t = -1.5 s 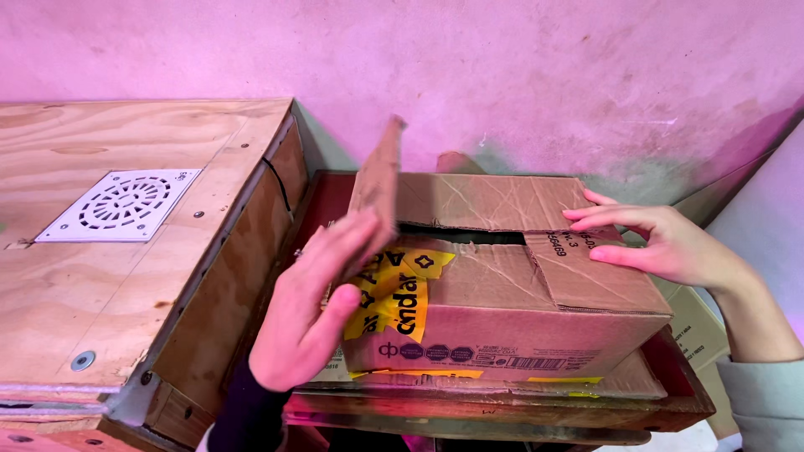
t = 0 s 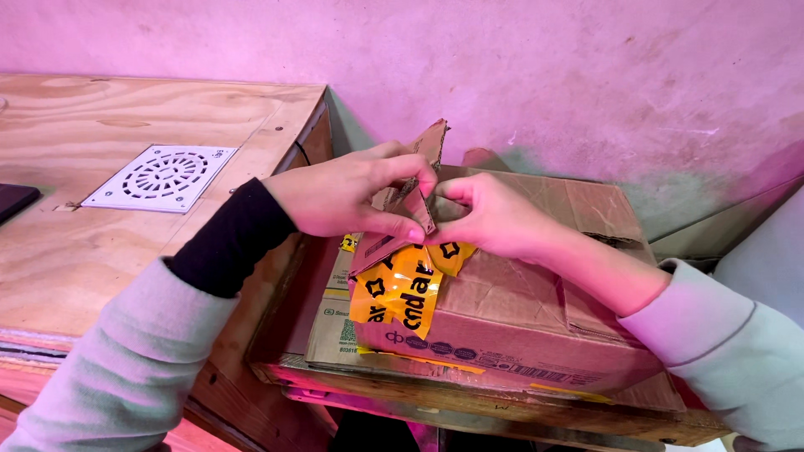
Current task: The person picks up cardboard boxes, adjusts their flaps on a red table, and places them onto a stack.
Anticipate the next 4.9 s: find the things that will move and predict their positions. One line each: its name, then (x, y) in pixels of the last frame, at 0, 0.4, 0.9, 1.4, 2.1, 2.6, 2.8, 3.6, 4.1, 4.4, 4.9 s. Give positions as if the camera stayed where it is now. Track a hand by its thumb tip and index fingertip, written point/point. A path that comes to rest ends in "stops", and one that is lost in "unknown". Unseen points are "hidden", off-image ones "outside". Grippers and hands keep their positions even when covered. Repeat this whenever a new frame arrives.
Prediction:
brown cardboard box with yellow Acindar tape: (509, 279) (508, 284) (510, 289) (515, 285) (519, 262) (525, 266) (527, 267) outside outside outside (736, 382)
left hand: (429, 241)/(425, 196) (408, 219)/(407, 183) (407, 252)/(426, 225) (369, 198)/(386, 169) (398, 197)/(414, 186) (377, 219)/(405, 246) (375, 222)/(413, 253) (784, 162)/outside outside (788, 341)/outside (675, 314)/(712, 307)
right hand: (421, 242)/(424, 223) (426, 271)/(438, 255) (431, 240)/(468, 228) (425, 251)/(423, 214) (652, 221)/(609, 236) (669, 255)/(613, 268) (674, 269)/(617, 274) outside outside outside outside

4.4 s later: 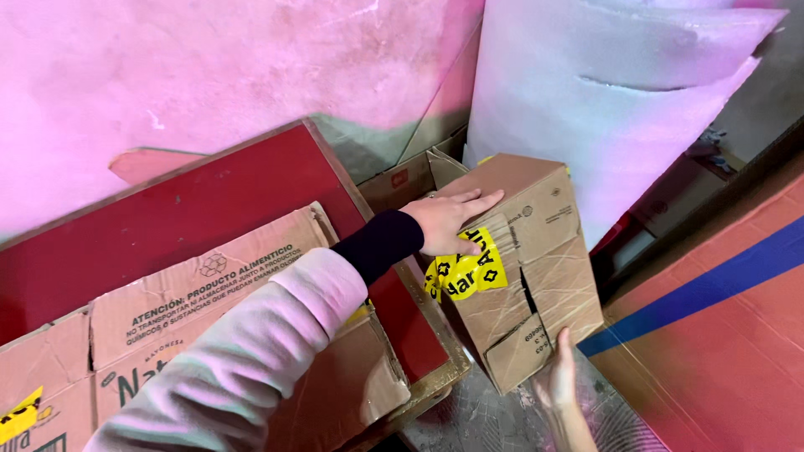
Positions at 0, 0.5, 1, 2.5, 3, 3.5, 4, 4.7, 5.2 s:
brown cardboard box with yellow Acindar tape: (518, 266) (489, 278) (478, 262) outside stops
Natura cardboard box: (188, 326) (188, 326) (188, 326) (220, 376) (219, 363) (174, 312) (117, 268) (184, 265) (170, 278)
left hand: (479, 254)/(504, 190) (423, 237)/(450, 208) (446, 222)/(449, 213) outside outside outside unknown
right hand: (567, 329)/(550, 310) (519, 335)/(511, 328) (491, 302)/(503, 310) (267, 418)/(298, 329) outside/(282, 349) (178, 403)/(49, 361) outside outside outside

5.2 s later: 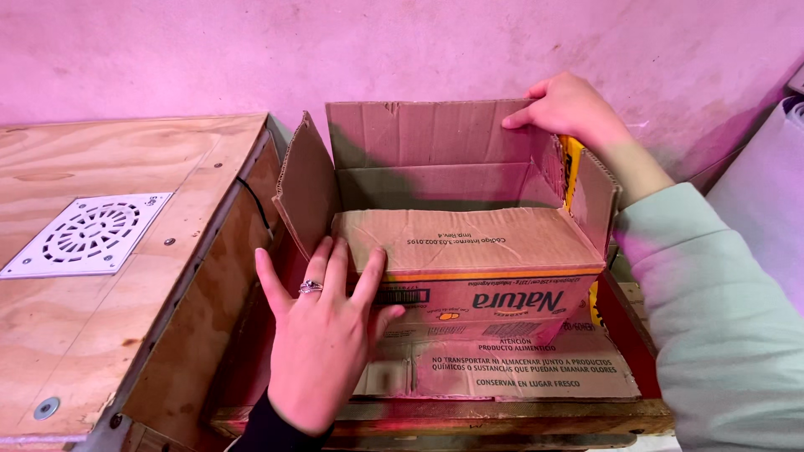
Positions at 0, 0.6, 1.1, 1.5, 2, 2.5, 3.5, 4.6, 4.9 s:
Natura cardboard box: (452, 239) (453, 245) (452, 250) (455, 243) (456, 251) (438, 262) (434, 266) (436, 276) (436, 275)
left hand: (406, 310)/(378, 253) (408, 298)/(394, 250) (380, 266)/(316, 214) (339, 246)/(260, 213) (390, 264)/(415, 237) (389, 264)/(403, 229) (372, 238)/(368, 201) (332, 192)/(335, 183) (352, 213)/(366, 188)
right hand: (503, 126)/(521, 105) (501, 194)/(514, 135) (506, 197)/(516, 136) (516, 210)/(496, 180) (503, 210)/(494, 195) (405, 248)/(404, 226) (374, 254)/(358, 214) (399, 259)/(372, 228) (399, 257)/(377, 229)

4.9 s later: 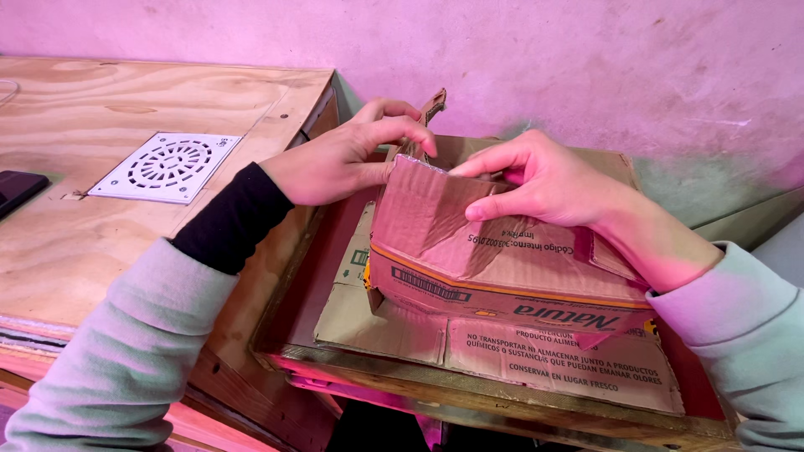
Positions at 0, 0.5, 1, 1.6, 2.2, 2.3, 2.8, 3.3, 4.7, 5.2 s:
Natura cardboard box: (502, 245) (503, 239) (515, 233) (553, 194) (541, 181) (539, 188) (524, 259) (548, 272) (493, 268) (497, 267)
left hand: (422, 172)/(438, 148) (393, 165)/(416, 120) (427, 190)/(412, 159) (435, 223)/(417, 114) (410, 262)/(398, 209) (396, 265)/(399, 217) (376, 304)/(387, 279) (382, 324)/(407, 225) (452, 328)/(436, 270) (355, 279)/(329, 210)
right hand: (462, 223)/(443, 192) (463, 198)/(459, 150) (580, 202)/(623, 161) (640, 226)/(667, 180) (609, 281)/(633, 265) (622, 288)/(627, 270) (666, 326)/(638, 316) (733, 222)/(695, 219) (556, 242)/(598, 187) (566, 277)/(559, 237)

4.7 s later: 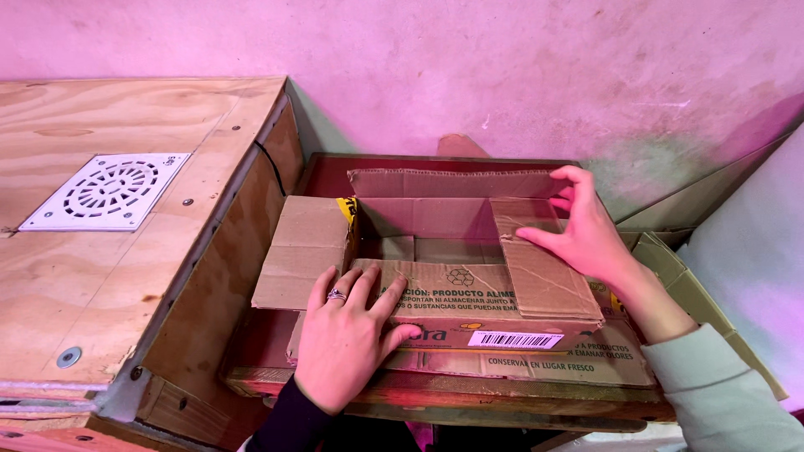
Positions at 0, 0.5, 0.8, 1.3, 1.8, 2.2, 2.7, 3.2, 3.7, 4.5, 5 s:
left hand: (424, 331)/(402, 274) (313, 296)/(282, 225) (401, 302)/(421, 277) (392, 299)/(416, 262) (381, 272)/(375, 240) (364, 258)/(368, 230) (358, 249)/(362, 231) (355, 278)/(372, 276) (385, 279)/(388, 231) (385, 291)/(343, 210) (359, 227)/(371, 217)
right hand: (519, 233)/(553, 177) (531, 267)/(521, 229) (511, 264)/(504, 244) (391, 313)/(408, 274) (391, 277)/(400, 260) (398, 278)/(387, 250) (410, 288)/(392, 260) (404, 269)/(399, 231) (400, 266)/(382, 240) (463, 235)/(460, 212) (568, 216)/(544, 219)

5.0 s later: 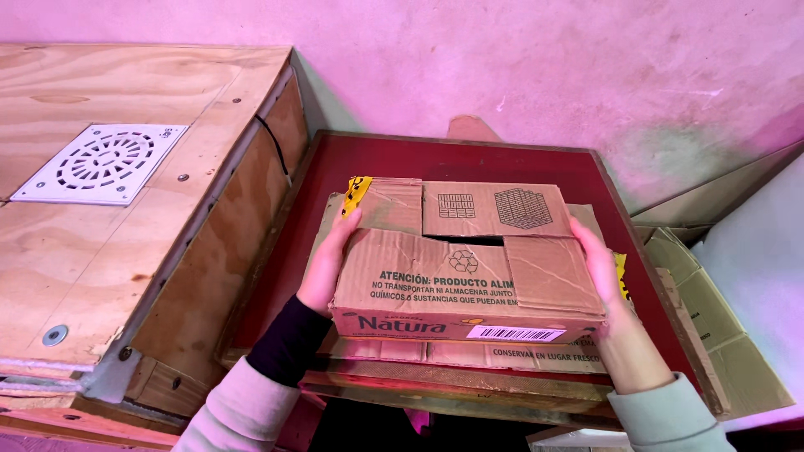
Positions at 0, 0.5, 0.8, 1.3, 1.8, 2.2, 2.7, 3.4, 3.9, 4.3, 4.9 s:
Natura cardboard box: (462, 257) (461, 263) (499, 266) (720, 266) outside (774, 338) (719, 334) (701, 322) stops
flattened Cada Día cardboard box: (465, 355) (465, 355) (465, 355) (465, 355) (465, 355) (465, 355) (465, 355) (465, 355) (465, 355) (465, 355) (436, 280)
left hand: (359, 212)/(372, 202) (354, 238)/(376, 239) (394, 240)/(405, 218) (658, 180)/(662, 144) outside (754, 255)/(788, 233) (669, 262)/(690, 243) (687, 267)/(703, 251) (428, 289)/(428, 248) (331, 334)/(314, 279) (341, 354)/(294, 292)
right hand: (583, 211)/(556, 211) (592, 255)/(555, 256) (631, 287)/(597, 284) outside outside (800, 432)/(791, 411) (772, 402)/(767, 403) (756, 386)/(768, 409) (755, 364)/(764, 346) (633, 327)/(634, 301) (570, 393)/(591, 304)

